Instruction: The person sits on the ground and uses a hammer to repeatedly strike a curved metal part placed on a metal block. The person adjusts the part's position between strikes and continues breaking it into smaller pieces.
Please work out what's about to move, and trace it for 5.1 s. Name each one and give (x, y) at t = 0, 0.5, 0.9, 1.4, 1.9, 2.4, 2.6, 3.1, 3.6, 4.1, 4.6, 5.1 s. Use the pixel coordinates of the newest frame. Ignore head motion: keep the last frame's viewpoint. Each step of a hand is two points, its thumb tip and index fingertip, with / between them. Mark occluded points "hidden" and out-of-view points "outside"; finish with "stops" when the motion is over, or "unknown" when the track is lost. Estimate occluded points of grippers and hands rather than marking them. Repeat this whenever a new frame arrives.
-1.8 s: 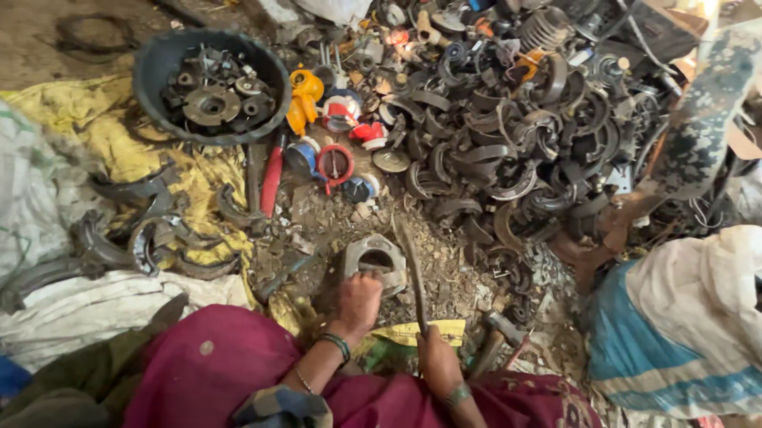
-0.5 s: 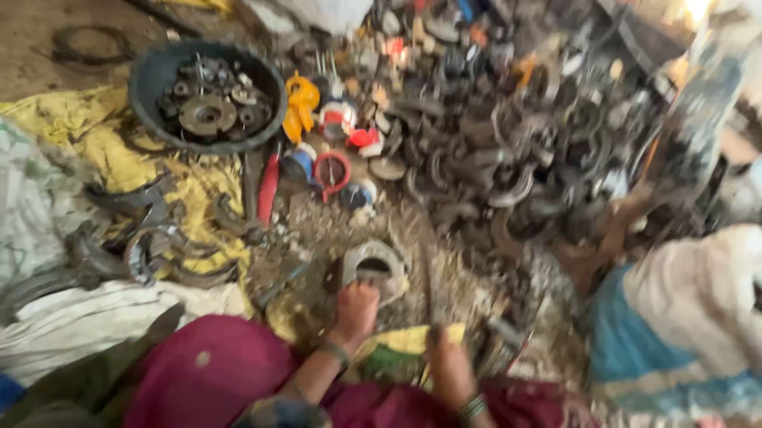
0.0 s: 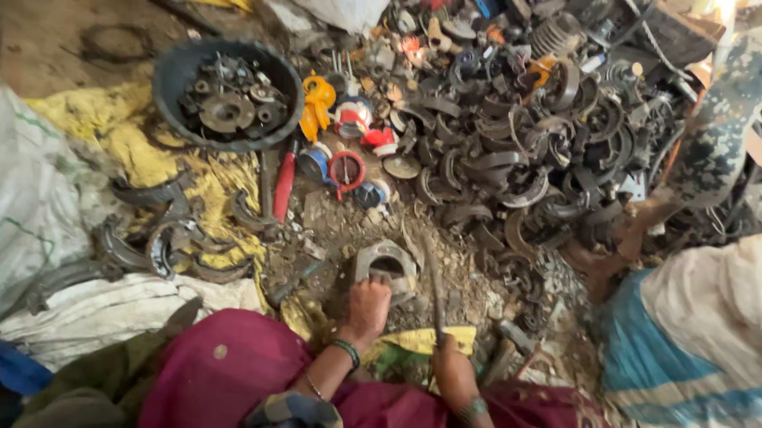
long curved metal striking bar: (435, 291) (410, 286) (618, 313) (573, 273) (515, 263) (436, 274) (451, 296) (448, 304) (445, 301) (453, 303) (493, 283) (579, 298)
curved brake shoe with tan lining: (387, 283) (384, 287) (389, 288) (386, 287) (383, 285) (388, 288) (398, 299) (397, 253) (398, 269) (404, 275) (402, 284) (402, 285)
left hand: (380, 289)/(379, 286) (377, 295)/(377, 291) (380, 293)/(380, 287) (381, 290)/(377, 294) (377, 293)/(377, 291) (382, 295)/(380, 291) (397, 306)/(399, 283) (400, 258)/(400, 255) (400, 270)/(396, 256) (405, 279)/(394, 263) (401, 285)/(403, 285) (400, 287)/(401, 282)
right hand: (434, 341)/(445, 334) (425, 345)/(435, 339) (482, 326)/(488, 321) (486, 330)/(493, 325) (465, 326)/(469, 324) (425, 343)/(436, 340) (434, 343)/(439, 342) (428, 341)/(430, 345) (425, 337)/(430, 342) (432, 341)/(432, 343) (457, 362)/(471, 342) (487, 368)/(496, 355)

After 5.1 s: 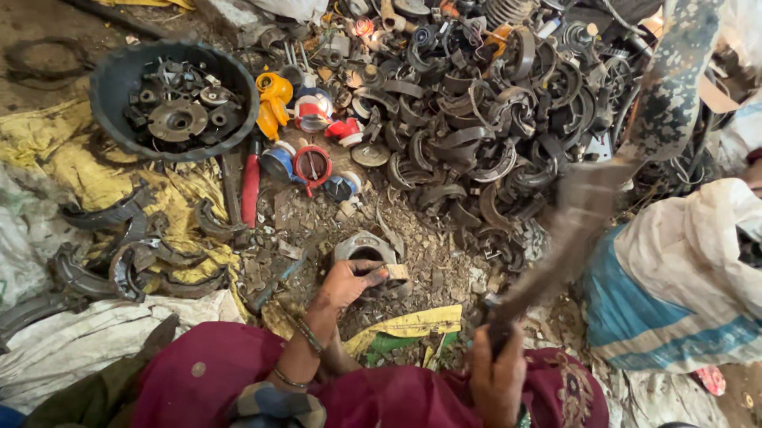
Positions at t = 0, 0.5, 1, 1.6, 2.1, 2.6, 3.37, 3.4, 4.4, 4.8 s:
long curved metal striking bar: (557, 259) (512, 254) (494, 251) (607, 259) (521, 240) (462, 247) (411, 292) (410, 292) (423, 275) (423, 287)
left hand: (383, 274)/(384, 269) (390, 275)/(387, 269) (392, 279)/(391, 274) (394, 275)/(390, 271) (391, 276)/(391, 271) (380, 278)/(385, 269) (380, 275)/(383, 278) (381, 274)/(383, 283) (387, 268)/(372, 295) (392, 268)/(379, 287)
right hand: (477, 341)/(485, 327) (470, 334)/(478, 317) (469, 333)/(479, 321) (497, 323)/(505, 317) (474, 322)/(485, 310) (453, 329)/(462, 317) (424, 361)/(435, 337) (424, 362)/(435, 337) (432, 337)/(444, 322) (440, 333)/(448, 323)

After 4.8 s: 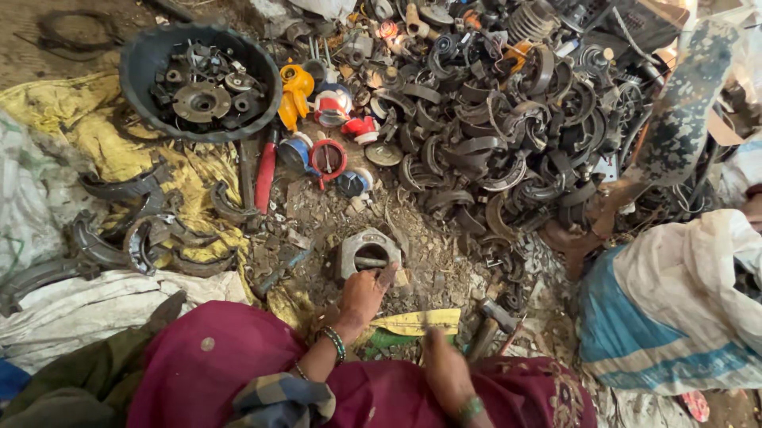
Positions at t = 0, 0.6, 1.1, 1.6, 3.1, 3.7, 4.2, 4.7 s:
long curved metal striking bar: (425, 291) (417, 274) (412, 282) (558, 295) (566, 247) (617, 266) (512, 243) (449, 258)
left hand: (398, 269)/(383, 287) (401, 270)/(386, 284) (393, 267)/(377, 286) (388, 265)/(377, 284) (388, 268)/(381, 282) (382, 265)/(363, 289) (380, 266)/(370, 285) (379, 269)/(362, 290)
right hand: (438, 338)/(447, 329) (425, 336)/(433, 338) (431, 337)/(438, 331) (463, 333)/(471, 329) (481, 319)/(483, 322) (506, 326)/(511, 322) (468, 328)/(475, 321) (436, 336)/(445, 327)

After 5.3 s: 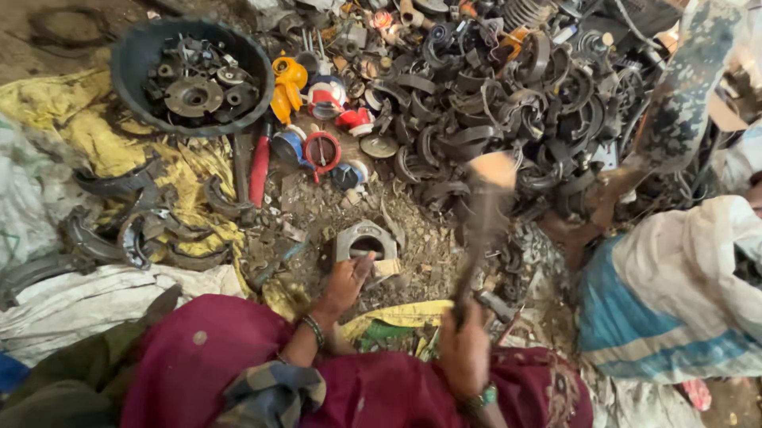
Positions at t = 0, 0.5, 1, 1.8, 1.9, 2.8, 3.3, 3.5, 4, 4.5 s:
long curved metal striking bar: (479, 238) (432, 254) (417, 273) (450, 259) (423, 271) (456, 249) (425, 261) (635, 290) (578, 256) (482, 228)
left hand: (373, 263)/(363, 281) (372, 267)/(377, 269) (374, 264)/(366, 283) (369, 259)/(360, 278) (370, 260)/(362, 278) (372, 256)/(363, 282) (381, 257)/(373, 277) (383, 250)/(374, 275) stops
right hand: (452, 322)/(458, 321) (427, 325)/(435, 322) (416, 327)/(427, 321) (422, 331)/(435, 318) (413, 337)/(425, 320) (433, 331)/(437, 322) (422, 334)/(431, 324) (477, 322)/(479, 320) (485, 310)/(484, 308) (455, 318)/(458, 316)

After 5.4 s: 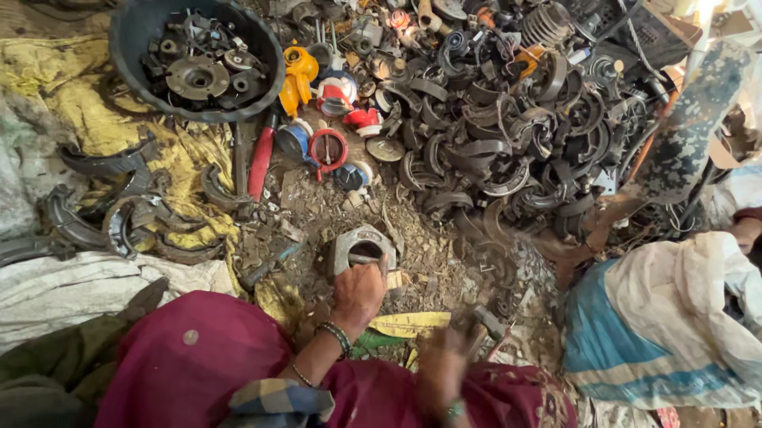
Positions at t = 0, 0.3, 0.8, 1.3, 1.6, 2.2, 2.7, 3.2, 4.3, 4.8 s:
long curved metal striking bar: (482, 279) (541, 253) (471, 251) (430, 274) (629, 391) (622, 379) (630, 359) (602, 284) (612, 291) (479, 249)
right hand: (432, 328)/(437, 327) (471, 326)/(476, 323) (443, 327)/(449, 325) (416, 333)/(426, 331) (498, 328)/(498, 327) (463, 329)/(465, 331) (494, 329)/(491, 332) (481, 324)/(483, 322) (483, 326)/(485, 324) (448, 327)/(455, 324)

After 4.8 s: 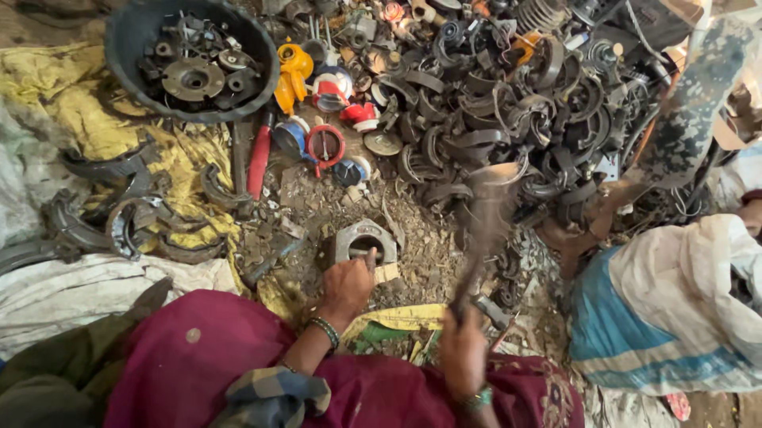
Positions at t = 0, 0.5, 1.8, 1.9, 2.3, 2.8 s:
long curved metal striking bar: (480, 244) (431, 263) (479, 249) (409, 253) (504, 257) (494, 244)
curved brake shoe with tan lining: (379, 273) (377, 271) (394, 281) (395, 280) (395, 278) (399, 275)
left hand: (376, 255)/(362, 280) (372, 250)/(357, 281) (395, 260)/(382, 284) (399, 261)/(386, 284) (397, 260)/(384, 279) (394, 269)/(387, 283)
right hand: (450, 322)/(456, 318) (420, 327)/(428, 320) (438, 321)/(446, 320) (421, 323)/(430, 320) (443, 327)/(453, 325) (441, 318)/(453, 318)

